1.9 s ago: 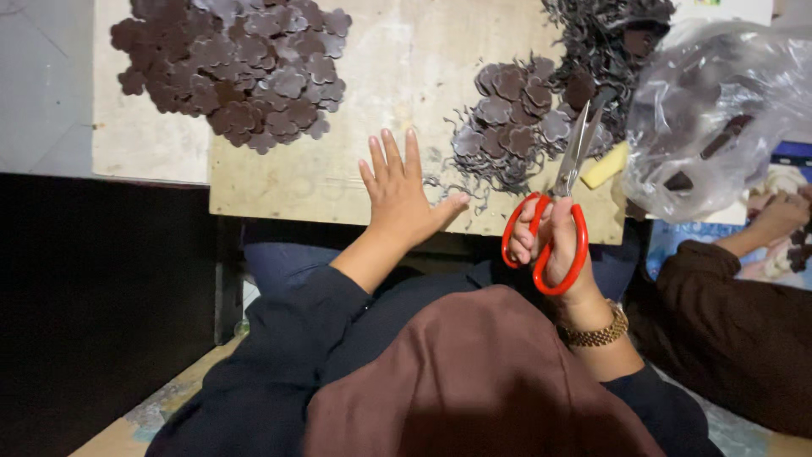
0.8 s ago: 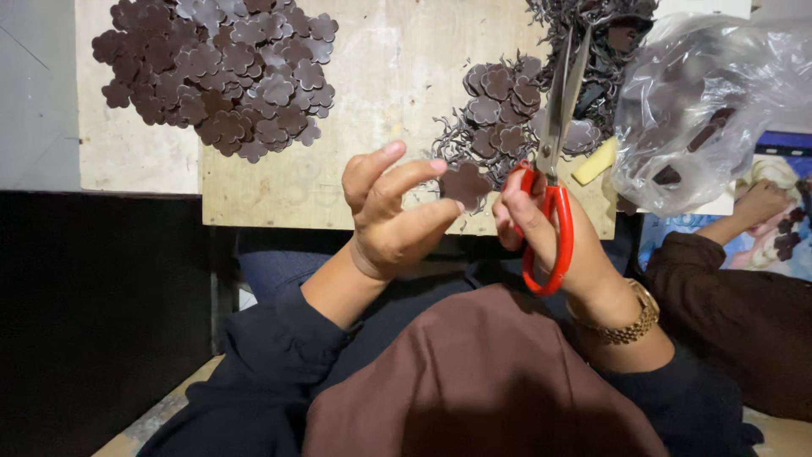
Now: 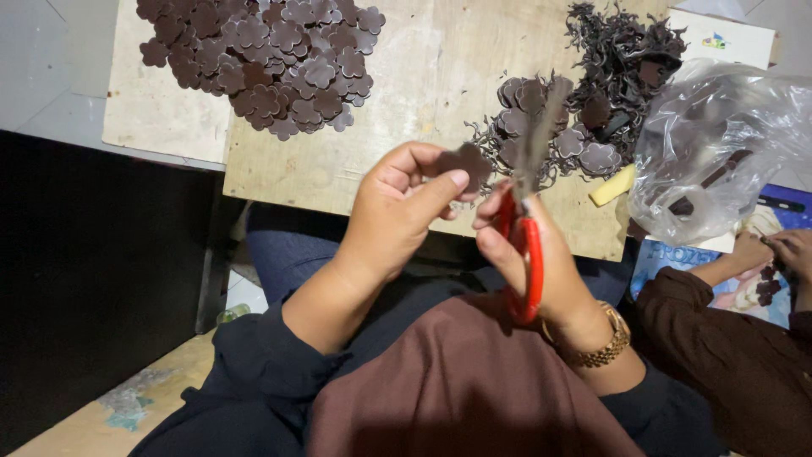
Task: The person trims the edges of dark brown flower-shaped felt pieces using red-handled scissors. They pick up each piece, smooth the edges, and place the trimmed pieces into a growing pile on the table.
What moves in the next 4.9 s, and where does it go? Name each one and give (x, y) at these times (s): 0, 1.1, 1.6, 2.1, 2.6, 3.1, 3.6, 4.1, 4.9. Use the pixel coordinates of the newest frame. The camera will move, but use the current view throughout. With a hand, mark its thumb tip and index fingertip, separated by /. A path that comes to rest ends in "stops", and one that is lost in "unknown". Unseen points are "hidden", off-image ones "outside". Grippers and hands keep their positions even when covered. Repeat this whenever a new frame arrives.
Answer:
red-handled scissors: (523, 203) (490, 220) (487, 221) (484, 223) (484, 222) (484, 227) (483, 226) (487, 229) (490, 219)
dark brown felt flower: (464, 169) (462, 154) (458, 156) (453, 156) (456, 165) (467, 182) (463, 182) (471, 191) (472, 180)
left hand: (456, 176)/(455, 164) (459, 165)/(444, 163) (456, 165)/(443, 163) (450, 164)/(435, 162) (455, 170)/(439, 166) (465, 182)/(451, 169) (464, 178)/(451, 167) (463, 185)/(452, 182) (467, 177)/(449, 177)
right hand: (483, 238)/(488, 204) (503, 251)/(463, 250) (499, 245)/(470, 258) (496, 247)/(469, 262) (495, 245)/(467, 256) (501, 259)/(451, 254) (500, 255)/(455, 259) (506, 257)/(451, 254) (498, 239)/(467, 250)

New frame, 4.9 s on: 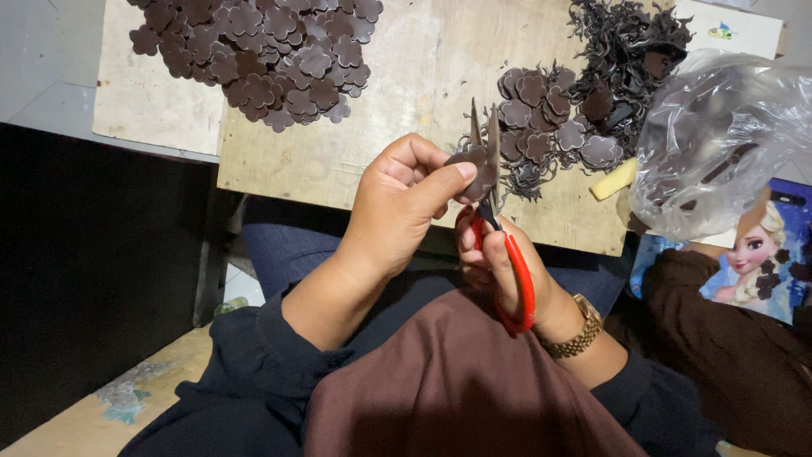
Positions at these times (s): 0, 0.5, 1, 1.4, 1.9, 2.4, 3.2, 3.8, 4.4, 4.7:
red-handled scissors: (488, 213) (483, 213) (478, 215) (475, 217) (476, 216) (477, 221) (469, 221) (470, 217) (483, 224) (485, 220)
dark brown felt flower: (471, 173) (460, 170) (444, 168) (430, 161) (434, 147) (446, 164) (439, 169) (441, 167) (463, 182) (469, 185)
left hand: (465, 170)/(447, 170) (451, 163)/(439, 163) (443, 155)/(430, 156) (437, 152)/(425, 146) (440, 156)/(431, 141) (454, 175)/(444, 156) (448, 181)/(425, 149) (450, 181)/(427, 155) (461, 185)/(456, 179) (470, 187)/(463, 188)
right hand: (497, 234)/(465, 244) (492, 235)/(465, 249) (485, 236)/(468, 258) (482, 239)/(466, 259) (486, 240)/(463, 257) (494, 266)/(452, 255) (494, 255)/(462, 266) (489, 249)/(461, 262) (514, 271)/(444, 235) (505, 251)/(452, 248)

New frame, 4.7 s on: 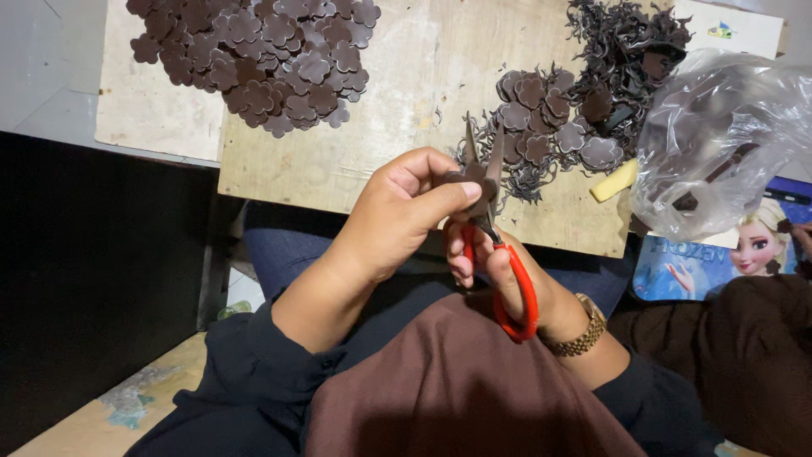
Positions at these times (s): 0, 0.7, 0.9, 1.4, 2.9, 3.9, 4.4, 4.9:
red-handled scissors: (485, 223) (485, 221) (485, 218) (483, 220) (469, 222) stops
dark brown felt flower: (468, 189) (473, 184) (473, 182) (462, 183) (434, 181) (418, 169) (422, 165) (429, 173)
left hand: (469, 191)/(462, 192) (471, 185)/(461, 193) (475, 180)/(463, 190) (459, 177)/(464, 178) (446, 178)/(436, 183) (431, 174)/(428, 170) (431, 169)/(432, 160) (442, 179)/(424, 154)
right hand: (505, 255)/(452, 251) (500, 244)/(455, 253) (491, 240)/(458, 248) (490, 243)/(463, 254) (493, 272)/(455, 264) (479, 252)/(464, 266) (487, 267)/(445, 255) (476, 271)/(446, 255)

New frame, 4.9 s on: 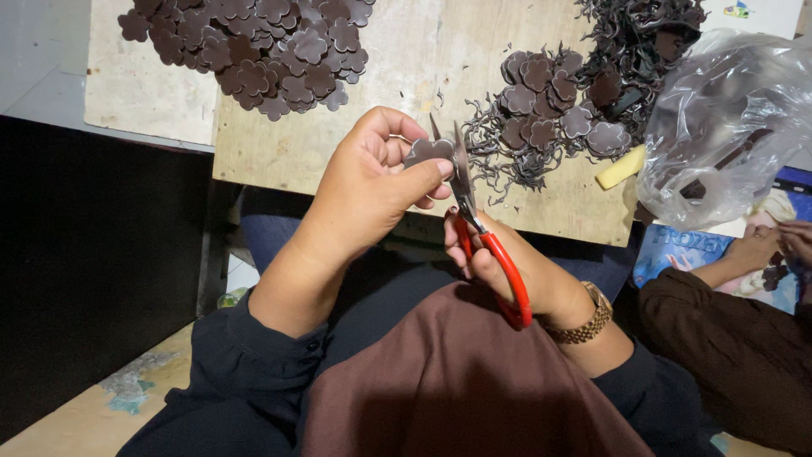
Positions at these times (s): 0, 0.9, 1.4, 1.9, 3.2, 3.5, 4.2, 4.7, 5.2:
red-handled scissors: (468, 213) (472, 209) (473, 210) (471, 208) (519, 185) (525, 189) (520, 190) (516, 186) (514, 190)
dark brown felt flower: (430, 159) (434, 149) (433, 150) (435, 152) (502, 129) (505, 147) (503, 144) (494, 139) (486, 133)
left hand: (444, 164)/(425, 138) (442, 153)/(427, 134) (440, 157)/(426, 138) (443, 160)/(429, 141) (508, 134)/(503, 128) (508, 147)/(498, 141) (502, 142)/(492, 141) (498, 139)/(497, 137) (491, 127)/(492, 130)
right hand: (477, 259)/(446, 243) (486, 239)/(455, 246) (487, 243)/(457, 251) (482, 247)/(452, 242) (537, 226)/(477, 218) (556, 237)/(486, 235) (536, 217)/(482, 205) (529, 215)/(493, 225) (524, 216)/(494, 232)

